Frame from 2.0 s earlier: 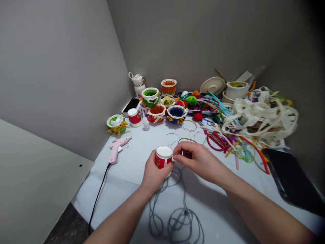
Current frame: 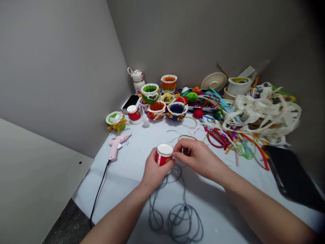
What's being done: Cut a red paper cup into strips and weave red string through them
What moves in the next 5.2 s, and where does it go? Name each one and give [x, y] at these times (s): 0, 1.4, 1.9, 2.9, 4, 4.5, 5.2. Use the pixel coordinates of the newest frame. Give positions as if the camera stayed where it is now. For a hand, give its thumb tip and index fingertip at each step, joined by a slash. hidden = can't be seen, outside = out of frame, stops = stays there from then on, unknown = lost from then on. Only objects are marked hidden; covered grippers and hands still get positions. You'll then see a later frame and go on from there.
red paper cup cut into strips: [164, 157] [163, 155] [162, 154] [163, 156] [170, 163] stops
left hand: [173, 160]/[166, 153] [171, 159]/[165, 151] [172, 158]/[164, 150] [173, 159]/[166, 149] [178, 166]/[174, 155] stops

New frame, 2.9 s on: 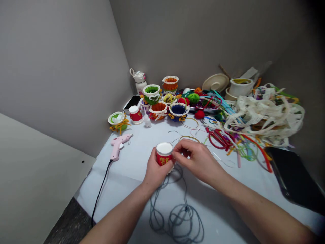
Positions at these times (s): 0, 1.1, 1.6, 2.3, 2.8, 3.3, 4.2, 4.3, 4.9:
red paper cup cut into strips: [165, 156] [172, 163] [171, 162] [171, 163] [168, 160] [168, 160] [171, 169] [171, 168] [166, 159]
left hand: [175, 159]/[167, 150] [180, 166]/[175, 156] [180, 166]/[174, 156] [180, 167]/[174, 156] [178, 163]/[171, 154] [176, 161]/[170, 154] [174, 172]/[179, 165] [174, 170]/[177, 157] [177, 163]/[169, 154]
right hand: [176, 153]/[174, 157] [177, 155]/[176, 158] [178, 155]/[175, 160] [178, 156]/[176, 160] [176, 151]/[179, 149] [178, 150]/[178, 153] [178, 156]/[178, 159] [179, 156]/[179, 159] [176, 154]/[176, 156]

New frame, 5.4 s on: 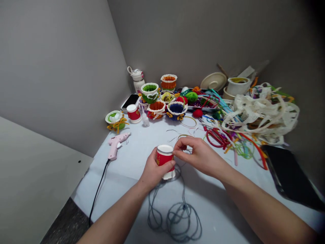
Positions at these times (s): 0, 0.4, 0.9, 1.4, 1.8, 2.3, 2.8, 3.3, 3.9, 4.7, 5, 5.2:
left hand: [176, 161]/[168, 153] [176, 165]/[171, 153] [175, 163]/[169, 152] [175, 162]/[168, 153] [176, 164]/[170, 154] [178, 166]/[170, 153] [172, 158]/[167, 150] [174, 162]/[169, 155] [179, 167]/[171, 151] [173, 161]/[167, 155] [175, 163]/[171, 158] [175, 166]/[173, 161]

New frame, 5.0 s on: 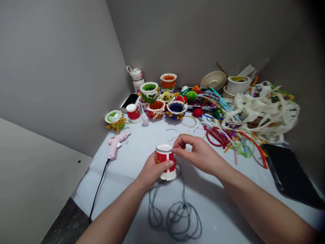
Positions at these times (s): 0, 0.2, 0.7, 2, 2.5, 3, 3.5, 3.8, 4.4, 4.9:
red paper cup cut into strips: [166, 161] [167, 163] [165, 158] [163, 157] [165, 160] [167, 167] [166, 158] [166, 159] [163, 156] [164, 159]
left hand: [175, 162]/[170, 157] [175, 166]/[173, 160] [176, 162]/[169, 152] [174, 158]/[166, 151] [174, 162]/[170, 155] [172, 169]/[177, 163] [176, 162]/[169, 153] [176, 162]/[169, 154] [170, 155]/[165, 149] [168, 159]/[168, 152]
right hand: [174, 149]/[175, 151] [174, 152]/[172, 153] [173, 154]/[170, 157] [172, 151]/[174, 152] [172, 149]/[173, 151] [174, 155]/[173, 155] [174, 151]/[171, 151] [174, 150]/[172, 152] [172, 147]/[174, 148] [172, 147]/[173, 148]

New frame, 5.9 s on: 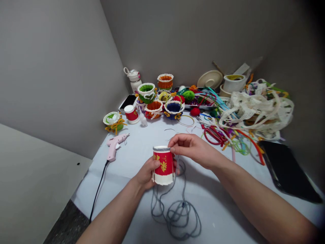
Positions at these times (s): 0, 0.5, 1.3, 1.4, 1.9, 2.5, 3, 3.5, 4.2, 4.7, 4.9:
red paper cup cut into strips: [164, 165] [154, 149] [179, 137] [178, 137] [176, 137] [177, 138] [178, 140] [179, 142] [183, 143] [178, 139] [178, 140]
gray yarn: [177, 207] [176, 206] [182, 199] [183, 197] [179, 194] [178, 195] [179, 195] stops
left hand: [160, 162]/[172, 158] [163, 154]/[157, 145] [186, 136]/[181, 132] [186, 136]/[180, 132] [184, 139]/[179, 134] [183, 139]/[179, 133] [184, 139]/[180, 133] [184, 141]/[183, 138] [184, 140]/[185, 136] [188, 141]/[184, 138] [188, 141]/[184, 138]
right hand: [169, 151]/[170, 150] [166, 152]/[168, 144] [195, 128]/[198, 126] [192, 131]/[194, 127] [187, 131]/[186, 135] [188, 132]/[187, 134] [187, 131]/[187, 135] [188, 132]/[186, 133] [191, 134]/[190, 137] [190, 132]/[188, 134] [191, 131]/[189, 134]

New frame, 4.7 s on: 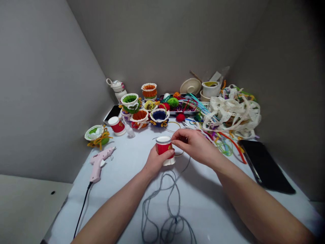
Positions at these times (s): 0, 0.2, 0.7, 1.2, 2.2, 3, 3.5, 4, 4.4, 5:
red paper cup cut into strips: [165, 149] [165, 150] [166, 151] [167, 156] [164, 150] [165, 156] [163, 170] [164, 170] [169, 156] [166, 152]
gray yarn: [169, 215] [169, 214] [169, 211] [169, 211] [166, 208] [166, 208] [165, 213] [163, 215] [165, 210] [165, 209]
left hand: [174, 150]/[170, 146] [173, 150]/[171, 147] [173, 152]/[173, 149] [172, 159]/[177, 155] [172, 150]/[170, 146] [168, 157]/[174, 154] [157, 170]/[172, 170] [153, 161]/[179, 165] [177, 160]/[174, 147] [175, 156]/[170, 144]
right hand: [174, 141]/[172, 144] [174, 140]/[173, 144] [175, 141]/[173, 145] [171, 145]/[172, 145] [172, 142]/[172, 145] [170, 145]/[171, 142] [170, 160]/[159, 146] [170, 161]/[162, 152] [170, 150]/[168, 146] [167, 150]/[163, 143]

